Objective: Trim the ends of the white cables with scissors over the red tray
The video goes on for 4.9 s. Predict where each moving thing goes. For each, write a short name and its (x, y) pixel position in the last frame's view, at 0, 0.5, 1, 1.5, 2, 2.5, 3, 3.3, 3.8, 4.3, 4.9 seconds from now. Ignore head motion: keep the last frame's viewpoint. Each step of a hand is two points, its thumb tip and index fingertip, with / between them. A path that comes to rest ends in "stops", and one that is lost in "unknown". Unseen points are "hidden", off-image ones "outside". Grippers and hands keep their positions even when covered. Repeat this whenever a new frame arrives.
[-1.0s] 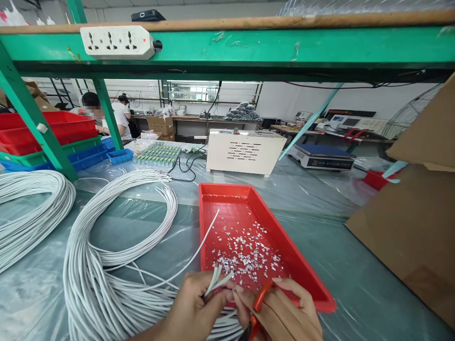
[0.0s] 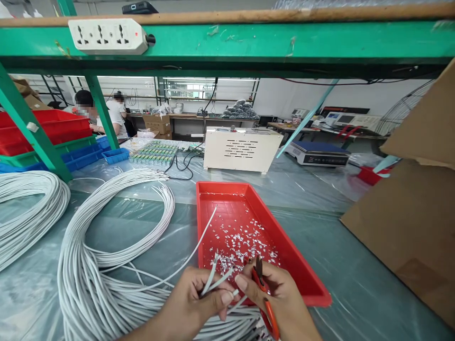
orange-handled scissors: (264, 294) (256, 286) (249, 283) (247, 283) (246, 285) (245, 286) (258, 294) (260, 284) (252, 280) (252, 283) (247, 283)
left hand: (236, 292)/(236, 316) (236, 287)/(244, 307) (223, 268)/(226, 286) (222, 268)/(227, 286) (222, 270)/(228, 284) (221, 269)/(228, 285) (236, 286)/(231, 291) (235, 291)/(232, 290) (239, 294)/(235, 294) (226, 272)/(221, 273) (225, 275)/(217, 273)
right hand: (233, 282)/(247, 292) (234, 276)/(239, 289) (246, 276)/(253, 290) (242, 275)/(252, 292) (242, 276)/(255, 297) (246, 277)/(252, 290) (236, 280)/(239, 277) (232, 275)/(242, 286) (230, 274)/(237, 288) (248, 273)/(258, 286) (242, 276)/(251, 290)

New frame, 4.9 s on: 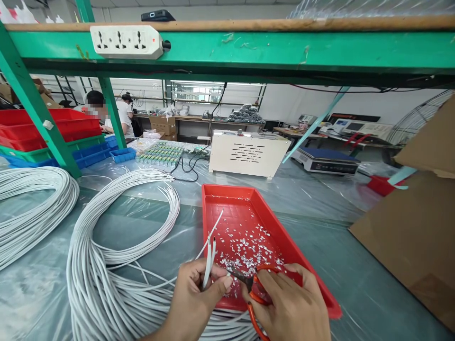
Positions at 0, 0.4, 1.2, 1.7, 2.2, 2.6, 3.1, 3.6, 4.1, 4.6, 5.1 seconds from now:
orange-handled scissors: (255, 288) (254, 289) (254, 291) (264, 292) (271, 294) (304, 266) (277, 283) (276, 292) (271, 328) (290, 279) (282, 279)
coiled bundle of white cables: (105, 269) (104, 270) (104, 271) (103, 271) (105, 268) (104, 266) (105, 268) (104, 266) (104, 269) (109, 264) (111, 260)
left hand: (234, 278)/(225, 276) (234, 282)/(225, 278) (235, 280)/(230, 280) (233, 275)/(231, 279) (245, 292)/(241, 324) (261, 332)/outside (209, 243)/(215, 244) (232, 288)/(226, 318) (236, 261)/(229, 259) (259, 267)/(249, 271) (254, 258)/(255, 270)
right hand: (250, 280)/(259, 295) (248, 278)/(259, 297) (244, 277)/(258, 299) (251, 279)/(268, 303) (241, 285)/(247, 302) (277, 258)/(278, 262) (257, 266)/(269, 283) (257, 286)/(255, 291) (275, 332)/outside (261, 267)/(257, 259) (260, 262)/(260, 259)

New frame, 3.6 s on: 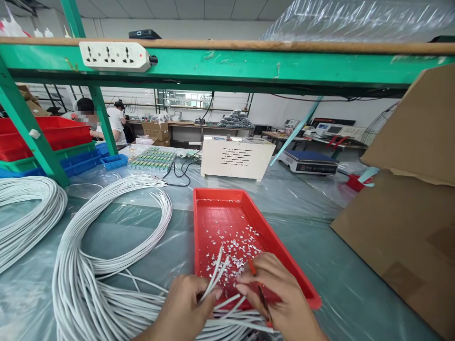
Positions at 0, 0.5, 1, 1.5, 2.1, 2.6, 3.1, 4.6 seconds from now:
orange-handled scissors: (259, 289) (256, 325) (272, 275) (266, 276) (265, 281) (266, 286) stops
coiled bundle of white cables: (92, 275) (92, 277) (97, 271) (100, 267) (102, 265) (102, 266) (103, 265) (100, 269)
left hand: (220, 288)/(215, 319) (222, 261)/(217, 260) (243, 266)/(235, 270) (239, 257)/(240, 269) (240, 262)/(239, 265) (246, 268)/(249, 280) (246, 267)/(246, 292) (242, 271)/(243, 282)
right hand: (242, 284)/(240, 289) (260, 328)/outside (246, 266)/(243, 258) (246, 261)/(246, 258) (252, 273)/(276, 290) (253, 278)/(278, 292) (250, 278)/(279, 294) (245, 280)/(271, 300)

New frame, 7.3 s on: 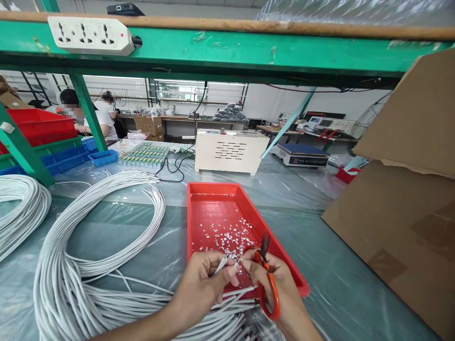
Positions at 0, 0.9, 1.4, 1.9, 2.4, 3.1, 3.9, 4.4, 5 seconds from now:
orange-handled scissors: (266, 272) (271, 279) (257, 281) (258, 281) (258, 284) (258, 287) (254, 287) (254, 286) (260, 283)
left hand: (241, 265)/(240, 281) (235, 269)/(227, 272) (229, 263)/(217, 267) (232, 268)/(222, 264) (234, 267)/(234, 273) (235, 271)/(241, 288) (228, 272)/(235, 282) (233, 272)/(229, 282) (237, 270)/(229, 273)
right hand: (240, 262)/(244, 266) (246, 262)/(244, 259) (241, 274)/(267, 296) (242, 274)/(270, 293) (240, 276)/(270, 293) (240, 281)/(272, 297) (237, 278)/(263, 299) (236, 276)/(263, 298) (238, 281)/(259, 290)

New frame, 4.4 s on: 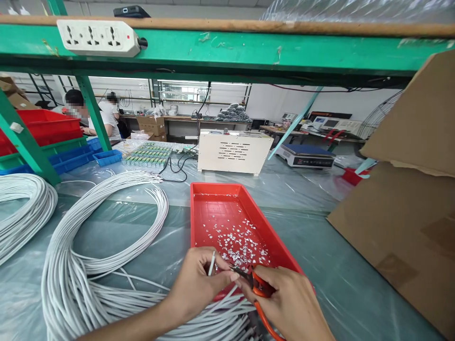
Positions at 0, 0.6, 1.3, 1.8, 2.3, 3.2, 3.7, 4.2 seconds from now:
orange-handled scissors: (259, 287) (264, 285) (269, 290) (267, 283) (265, 283) (266, 283) (269, 273) (262, 282)
left hand: (238, 272)/(234, 282) (242, 270)/(233, 274) (240, 273)/(233, 283) (242, 276)/(237, 285) (244, 280)/(240, 279) (244, 272)/(246, 284) (237, 263)/(232, 276) (236, 263)/(236, 290)
right hand: (240, 277)/(268, 299) (242, 282)/(264, 291) (237, 280)/(235, 272) (234, 279)/(237, 278) (237, 278)/(241, 275) (242, 271)/(238, 273) (255, 263)/(262, 271) (245, 276)/(274, 295)

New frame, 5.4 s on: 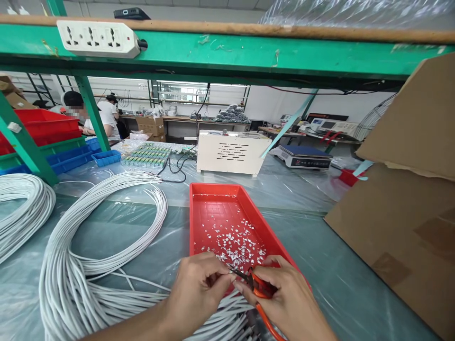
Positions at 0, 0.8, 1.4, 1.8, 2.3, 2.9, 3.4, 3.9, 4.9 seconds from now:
orange-handled scissors: (257, 287) (257, 287) (263, 285) (272, 298) (275, 306) (275, 287) (274, 288) (271, 261) (269, 260)
coiled bundle of white cables: (83, 274) (83, 274) (83, 274) (83, 274) (83, 274) (81, 274) (80, 275) (82, 275) (92, 297)
left hand: (234, 273)/(237, 285) (233, 273)/(228, 287) (232, 269)/(238, 280) (229, 284)/(238, 289) (239, 309)/(242, 310) (245, 293)/(252, 311) (239, 288)/(243, 296) (243, 274)/(243, 280) (190, 333)/outside
right hand: (240, 281)/(270, 302) (240, 283)/(269, 302) (243, 279)/(260, 289) (264, 292)/(247, 281) (264, 305)/(279, 316) (249, 287)/(261, 302) (247, 286)/(257, 303) (263, 257)/(262, 265) (269, 258)/(273, 271)

